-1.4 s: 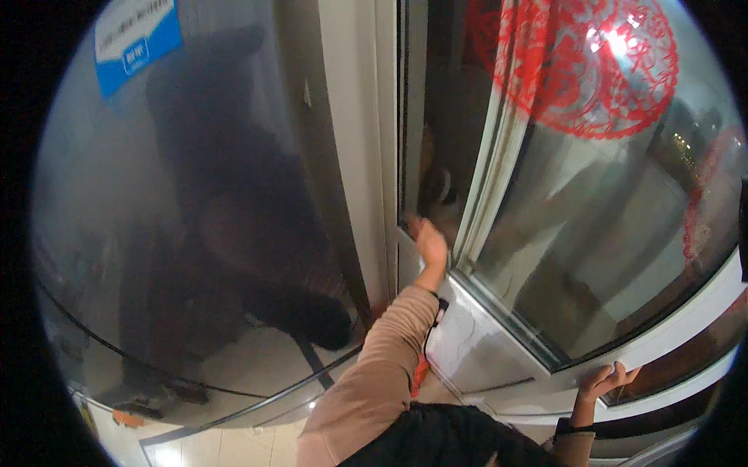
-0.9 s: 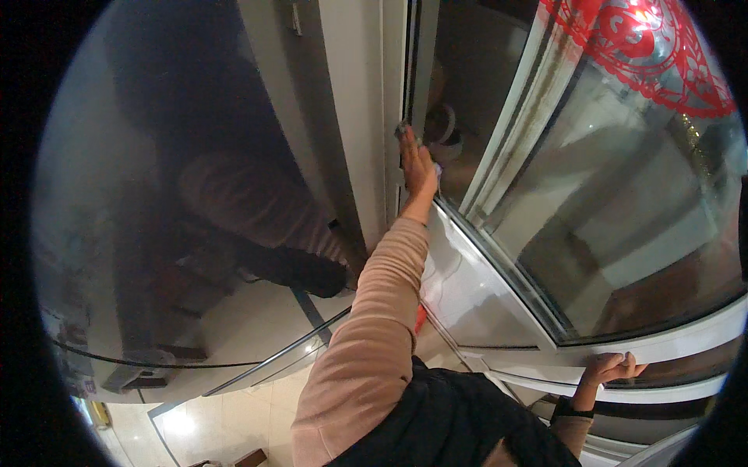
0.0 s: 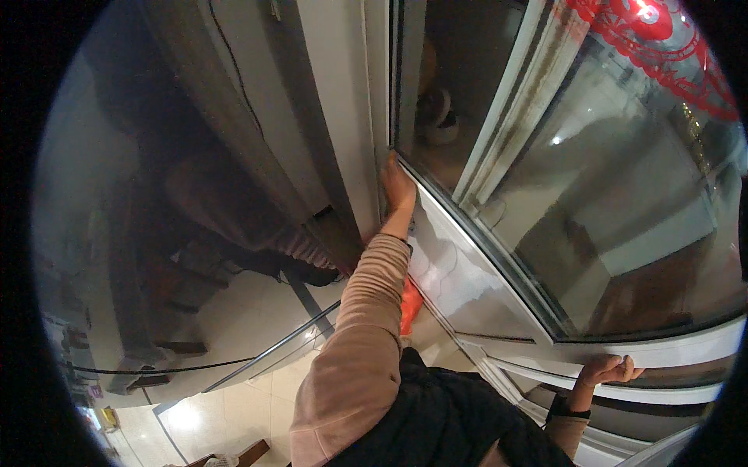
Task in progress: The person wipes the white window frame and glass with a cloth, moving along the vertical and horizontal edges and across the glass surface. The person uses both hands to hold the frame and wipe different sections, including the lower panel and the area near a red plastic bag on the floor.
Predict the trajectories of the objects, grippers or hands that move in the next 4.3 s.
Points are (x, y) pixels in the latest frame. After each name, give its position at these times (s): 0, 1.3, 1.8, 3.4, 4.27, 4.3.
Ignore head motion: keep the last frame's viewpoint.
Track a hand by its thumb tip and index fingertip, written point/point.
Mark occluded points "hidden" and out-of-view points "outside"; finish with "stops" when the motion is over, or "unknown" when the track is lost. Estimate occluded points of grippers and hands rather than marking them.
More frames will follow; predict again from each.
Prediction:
grey and blue cloth: (386, 201) (406, 240) (394, 216) (377, 152) (398, 196) (396, 193)
left hand: (396, 169)/(392, 155) (397, 193)/(403, 175) (386, 178)/(390, 162) (386, 171)/(384, 152) (388, 180)/(392, 161) (387, 180)/(392, 161)

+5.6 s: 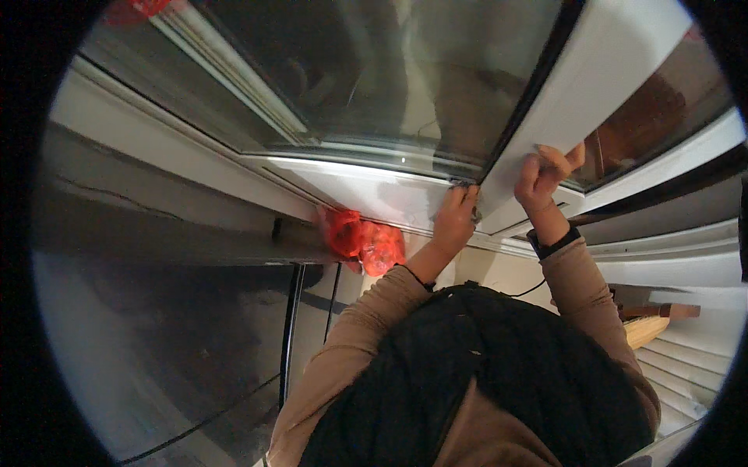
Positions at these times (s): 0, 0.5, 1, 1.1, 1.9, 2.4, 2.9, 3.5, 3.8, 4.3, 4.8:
grey and blue cloth: (465, 196) (446, 210) (424, 212) (474, 211) (472, 183) (583, 71) (488, 181) (453, 183) (415, 169) (350, 166) (337, 173)
left hand: (467, 211)/(478, 188) (458, 209)/(470, 188) (460, 204)/(464, 185) (473, 195)/(473, 174) (494, 194)/(495, 173) (607, 75)/outside (502, 190)/(473, 160) (446, 189)/(403, 169) (397, 172)/(362, 157) (328, 170)/(304, 156) (303, 155)/(282, 159)
right hand: (531, 153)/(543, 145) (519, 153)/(527, 143) (516, 154)/(523, 145) (518, 155)/(528, 145) (518, 160)/(522, 146) (537, 181)/(562, 159) (496, 215)/(507, 185) (498, 231)/(488, 219) (447, 203)/(430, 190) (404, 190)/(389, 186) (415, 198)/(405, 197)

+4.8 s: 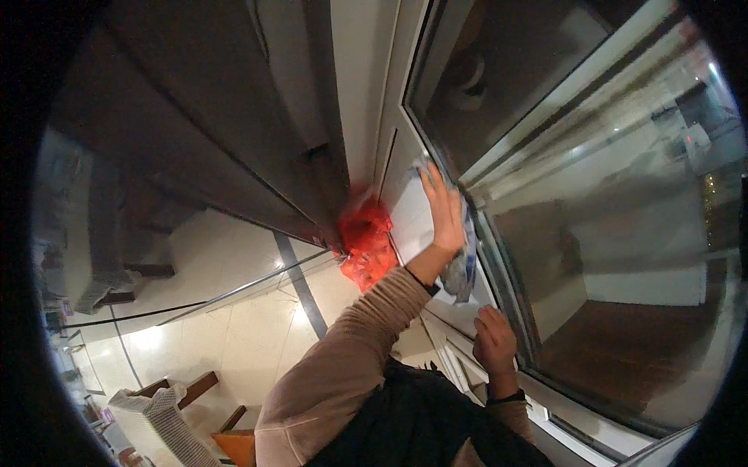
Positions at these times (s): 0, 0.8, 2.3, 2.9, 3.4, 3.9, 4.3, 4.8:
grey and blue cloth: (458, 243) (413, 190) (487, 324) (469, 336) (484, 316) (442, 299) (480, 315) (450, 294)
left hand: (452, 192)/(431, 164) (407, 152)/(399, 137) (498, 337)/(496, 315) (470, 330)/(464, 310) (494, 325)/(484, 300) (442, 291)/(434, 282) (502, 332)/(484, 304) (467, 292)/(451, 275)
right hand: (480, 328)/(477, 322) (485, 340)/(479, 333) (505, 344)/(500, 340) (565, 392)/(561, 384) (558, 396)/(557, 398) (555, 401)/(557, 408) stops

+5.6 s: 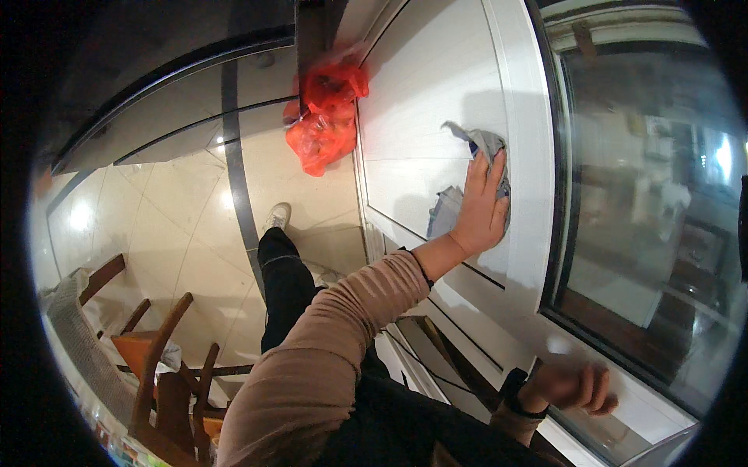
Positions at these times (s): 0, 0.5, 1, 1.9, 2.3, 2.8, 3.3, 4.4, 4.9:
grey and blue cloth: (477, 173) (422, 214) (476, 245) (523, 149) (514, 111) (518, 267) (517, 277) (531, 249) (517, 280)
left hand: (503, 200)/(496, 154) (437, 205)/(420, 192) (515, 275)/(500, 231) (545, 148)/(549, 86) (544, 85)/(533, 39) (502, 294)/(538, 265) (515, 296)/(540, 285) (508, 264)/(521, 261) (498, 290)/(508, 295)
right hand: (580, 368)/(589, 371) (578, 376)/(590, 371) (583, 367)/(584, 354) (563, 343)/(571, 334) (564, 339)/(572, 334) (563, 332)/(573, 328) (517, 354)/(518, 353) (502, 344)/(502, 345) (500, 342)/(502, 343)

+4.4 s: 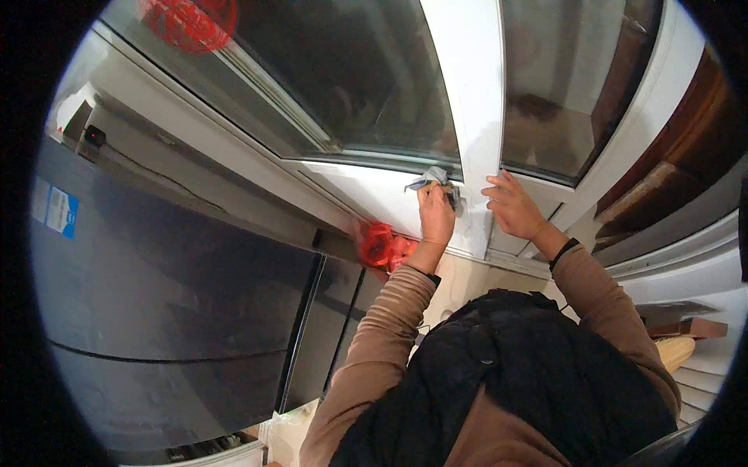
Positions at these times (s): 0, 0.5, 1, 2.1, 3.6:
grey and blue cloth: (437, 182) (455, 193) (451, 183) (439, 185) (512, 197)
left hand: (443, 197)/(444, 189) (459, 206)/(463, 201) (455, 203)/(458, 198) (444, 200)/(446, 195) (459, 201)/(453, 187)
right hand: (498, 211)/(495, 212) (496, 212)/(494, 211) (497, 211)/(493, 211) (497, 211)/(494, 211) (524, 192)/(523, 175)

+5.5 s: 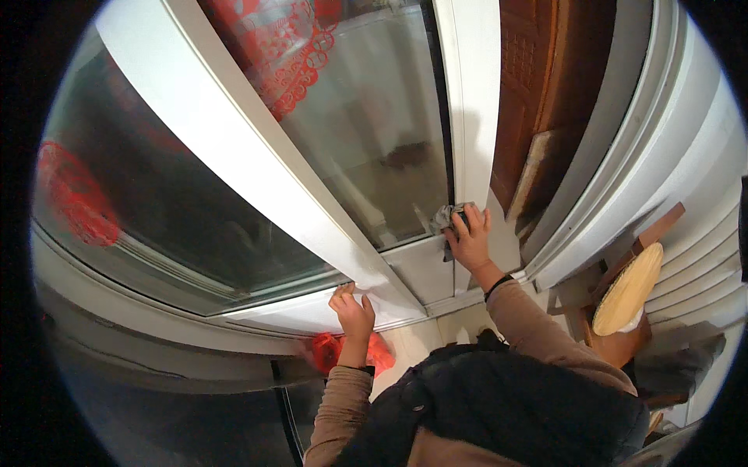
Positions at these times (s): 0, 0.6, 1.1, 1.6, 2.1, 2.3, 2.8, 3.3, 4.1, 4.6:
grey and blue cloth: (451, 221) (459, 174) (470, 157) (471, 205) (482, 144) (476, 203) (469, 238) (470, 225) (487, 206) (468, 302)
left hand: (363, 299)/(352, 287) (362, 299)/(353, 284) (364, 299)/(355, 285) (364, 299)/(355, 283) (365, 298)/(353, 283) (365, 298)/(353, 283) (366, 298)/(351, 283) (366, 298)/(351, 282) (368, 300)/(350, 283) (383, 307)/(362, 292)
right hand: (449, 228)/(451, 211) (454, 169)/(493, 137) (460, 147)/(501, 117) (463, 186)/(488, 165) (452, 120)/(482, 85) (471, 167)/(491, 143) (455, 233)/(469, 211) (454, 230)/(462, 212) (460, 195)/(465, 174) (473, 294)/(466, 287)

